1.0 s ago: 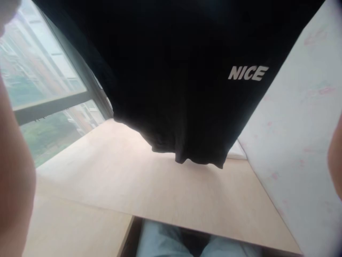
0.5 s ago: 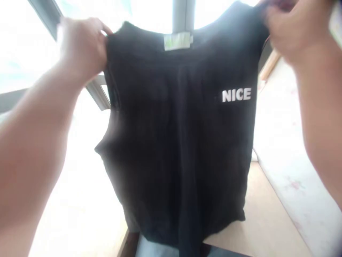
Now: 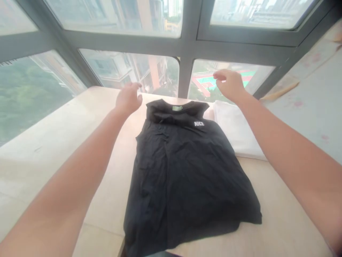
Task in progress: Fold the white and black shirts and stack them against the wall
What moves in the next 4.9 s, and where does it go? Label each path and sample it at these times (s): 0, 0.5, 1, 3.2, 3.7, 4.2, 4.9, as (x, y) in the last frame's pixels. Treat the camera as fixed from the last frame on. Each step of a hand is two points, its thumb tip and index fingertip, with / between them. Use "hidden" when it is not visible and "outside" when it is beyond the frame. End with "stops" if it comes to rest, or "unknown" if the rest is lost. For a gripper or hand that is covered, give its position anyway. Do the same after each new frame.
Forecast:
black sleeveless shirt: (184, 171) (184, 171) (185, 166) (182, 178) (179, 158) (176, 136) (170, 161)
right hand: (219, 81)/(213, 79) (259, 210)/(253, 201) (265, 220)/(258, 215) (287, 154)/(274, 153) unknown

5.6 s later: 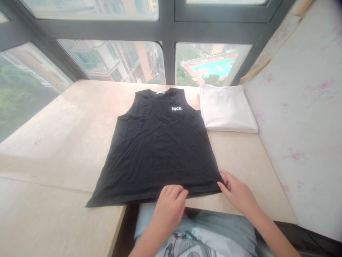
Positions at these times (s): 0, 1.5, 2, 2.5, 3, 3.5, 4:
black sleeveless shirt: (159, 143) (162, 141) (162, 141) (161, 142) (160, 143) (158, 142) (152, 144)
left hand: (179, 197)/(184, 193) (164, 198)/(168, 196) (163, 199)/(168, 198) (192, 198)/(196, 191) (220, 183)/(218, 177) (204, 180)/(207, 169) (185, 183)/(190, 170)
right hand: (221, 183)/(219, 173) (199, 193)/(195, 193) (201, 196)/(196, 197) (220, 181)/(220, 171) (218, 185)/(216, 174) (214, 163)/(211, 159) (189, 123)/(191, 122)

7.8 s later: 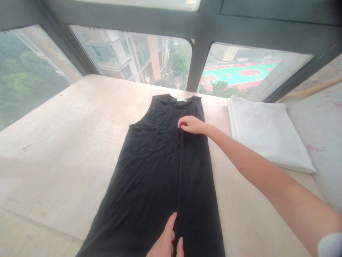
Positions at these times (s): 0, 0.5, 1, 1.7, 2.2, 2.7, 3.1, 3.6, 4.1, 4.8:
black sleeveless shirt: (168, 168) (168, 168) (172, 172) (196, 172) (199, 173) (206, 171) (204, 168) (204, 166) stops
right hand: (184, 127)/(180, 129) (179, 128)/(175, 128) (181, 128)/(179, 129) (206, 130)/(202, 130) (164, 127)/(160, 125) (192, 126)/(185, 125) (197, 130)/(196, 127) (202, 127)/(198, 124) outside/(218, 250) outside

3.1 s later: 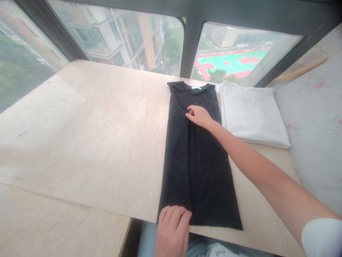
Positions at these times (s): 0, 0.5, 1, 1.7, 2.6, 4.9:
left hand: (183, 219)/(193, 216) (188, 222)/(198, 220) (187, 219)/(194, 215) (200, 220)/(208, 210) (205, 222)/(210, 218) unknown
right hand: (188, 115)/(187, 112) (192, 111)/(189, 109) (207, 214)/(201, 206) (218, 216)/(211, 213) (239, 218)/(229, 216) (191, 111)/(187, 110)

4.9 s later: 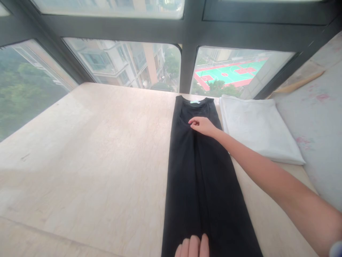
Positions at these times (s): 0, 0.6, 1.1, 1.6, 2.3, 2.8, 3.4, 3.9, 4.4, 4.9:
black sleeveless shirt: (200, 171) (201, 171) (203, 169) (203, 170) (203, 172) (203, 172) (203, 172) (201, 182) (208, 200) outside
right hand: (193, 127)/(189, 126) (196, 132)/(189, 127) (200, 131)/(194, 128) (202, 132)/(197, 129) (236, 233)/(225, 212) (241, 239)/(230, 219) outside/(220, 243) outside outside outside

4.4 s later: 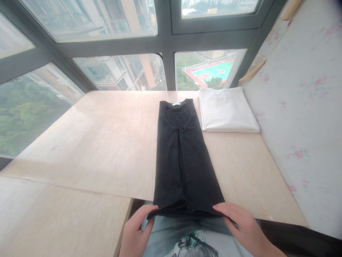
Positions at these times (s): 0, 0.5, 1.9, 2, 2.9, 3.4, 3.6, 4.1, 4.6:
black sleeveless shirt: (182, 157) (187, 176) (180, 137) (180, 137) (180, 135) (179, 135) (179, 137) stops
left hand: (150, 216)/(157, 210) (142, 235)/(160, 238) (157, 135)/(155, 133) (155, 143)/(152, 143) (160, 159)/(155, 154) (158, 158)/(154, 154) (160, 160)/(156, 157) (158, 161)/(153, 161) (164, 156)/(163, 158)
right hand: (228, 215)/(214, 209) (251, 230)/(231, 226) (199, 127)/(197, 124) (204, 137)/(203, 134) (210, 153)/(209, 148) (208, 156)/(206, 151) (210, 157)/(209, 154) (212, 159)/(212, 156) (201, 154)/(205, 161)

